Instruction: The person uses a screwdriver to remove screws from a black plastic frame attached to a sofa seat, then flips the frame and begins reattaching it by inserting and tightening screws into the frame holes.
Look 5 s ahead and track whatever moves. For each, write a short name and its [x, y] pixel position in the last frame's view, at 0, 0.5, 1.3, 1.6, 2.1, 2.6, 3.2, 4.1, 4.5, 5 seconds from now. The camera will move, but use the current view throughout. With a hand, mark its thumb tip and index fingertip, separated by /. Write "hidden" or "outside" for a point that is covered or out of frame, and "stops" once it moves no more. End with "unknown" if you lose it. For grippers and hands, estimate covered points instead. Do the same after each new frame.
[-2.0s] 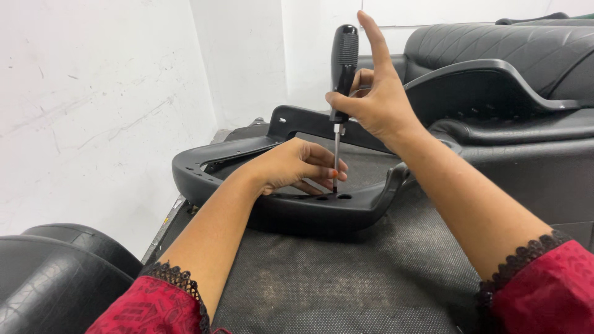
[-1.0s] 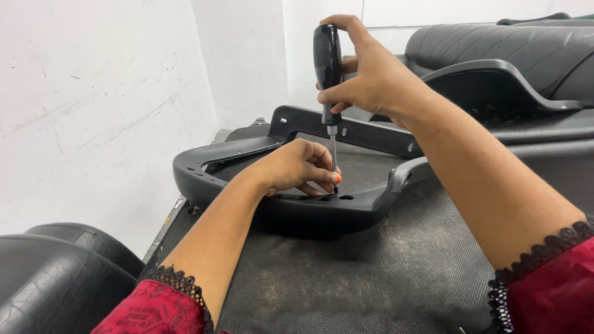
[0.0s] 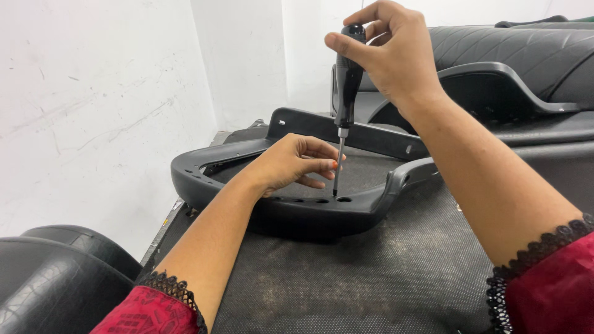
black-handled screwdriver: [346, 105] [339, 105] [343, 105] [347, 105] [345, 106] [338, 105] [336, 105] [339, 105] [329, 106] [336, 105]
left hand: [335, 164]/[340, 159] [337, 166]/[338, 164] [337, 174]/[338, 163] [336, 168]/[342, 161] [335, 168]/[340, 163] [336, 171]/[335, 169] stops
right hand: [331, 43]/[350, 29] [335, 38]/[339, 27] [343, 30]/[346, 21] [344, 32]/[355, 32] [353, 33]/[348, 27] [338, 33]/[335, 27] [332, 49]/[335, 26] [323, 31]/[340, 25] [326, 33]/[317, 29] [333, 32]/[327, 26]

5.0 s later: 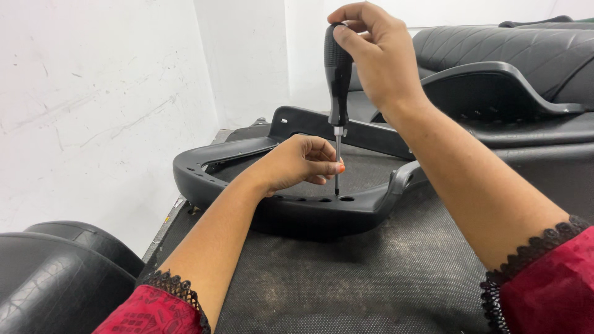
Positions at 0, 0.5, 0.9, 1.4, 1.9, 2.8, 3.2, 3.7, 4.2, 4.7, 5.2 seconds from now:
right hand: [337, 30]/[331, 24] [330, 31]/[348, 18] [345, 29]/[336, 21] [344, 32]/[337, 20] [328, 30]/[328, 22] [343, 26]/[334, 22] [328, 30]/[341, 26] [328, 23]/[348, 21] [339, 25]/[328, 25] [331, 24]/[331, 18] [324, 31]/[341, 20]

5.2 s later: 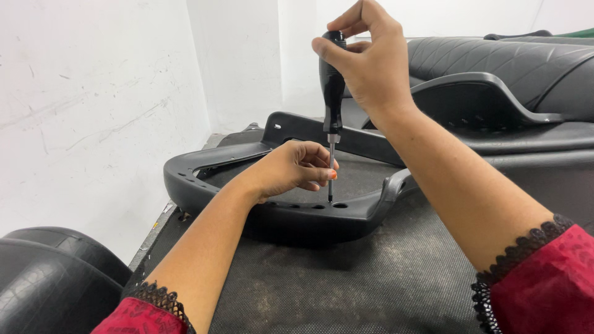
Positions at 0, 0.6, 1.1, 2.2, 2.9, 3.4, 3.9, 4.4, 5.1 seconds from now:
left hand: [335, 176]/[334, 172] [336, 174]/[334, 169] [333, 135]/[332, 156] [320, 158]/[329, 162] [325, 159]/[329, 163] stops
right hand: [316, 43]/[333, 32] [314, 38]/[331, 35] [342, 35]/[329, 32] [319, 30]/[329, 28] [324, 36]/[335, 38] [311, 38]/[324, 36] [328, 33]/[316, 32] [319, 39]/[324, 36] [320, 39]/[332, 36]

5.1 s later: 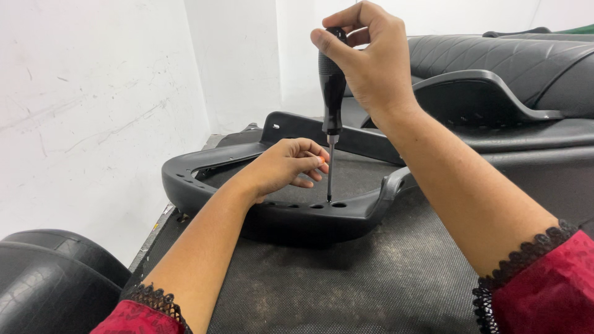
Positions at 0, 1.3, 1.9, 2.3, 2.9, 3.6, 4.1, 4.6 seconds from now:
right hand: [316, 38]/[328, 34] [323, 34]/[336, 28] [311, 47]/[328, 33] [336, 47]/[331, 34] [328, 46]/[332, 25] [331, 42]/[331, 27] [316, 52]/[331, 34] [336, 48]/[337, 28]

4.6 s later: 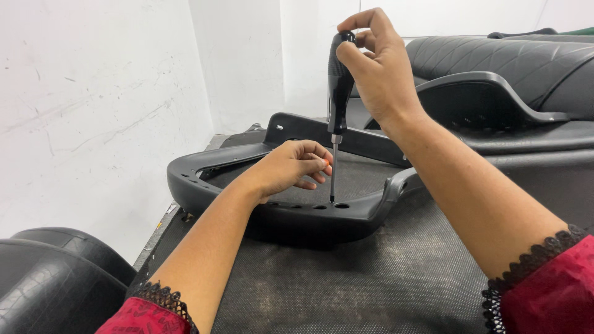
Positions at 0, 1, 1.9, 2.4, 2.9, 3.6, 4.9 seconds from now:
left hand: [326, 162]/[332, 165] [328, 164]/[332, 167] [326, 163]/[333, 166] [327, 165]/[332, 168] [328, 163]/[332, 168] [328, 165]/[333, 169] [327, 176]/[330, 180]
right hand: [341, 50]/[342, 30] [325, 48]/[337, 38] [333, 44]/[337, 35] [326, 48]/[335, 38] [329, 44]/[330, 33] [326, 46]/[340, 39] [324, 51]/[330, 37]

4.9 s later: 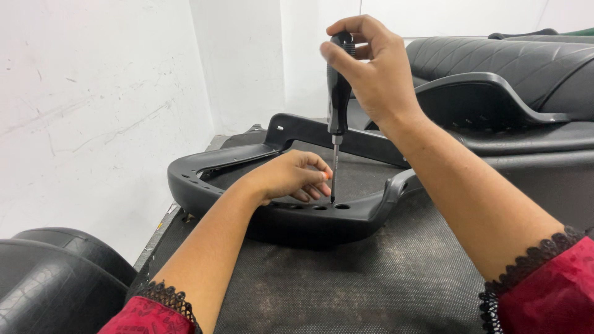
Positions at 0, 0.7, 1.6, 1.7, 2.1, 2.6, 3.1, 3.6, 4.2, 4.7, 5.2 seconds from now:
left hand: [327, 177]/[331, 181] [326, 203]/[334, 185] [325, 203]/[331, 192] [325, 203]/[330, 194] [328, 201]/[325, 206] stops
right hand: [324, 51]/[331, 38] [321, 60]/[325, 36] [327, 96]/[355, 29] [330, 96]/[364, 33] [340, 97]/[367, 44] [326, 96]/[365, 45] [330, 103]/[353, 33] [325, 85]/[341, 33] [327, 77]/[355, 23] [325, 82]/[354, 29] [323, 85]/[352, 31]

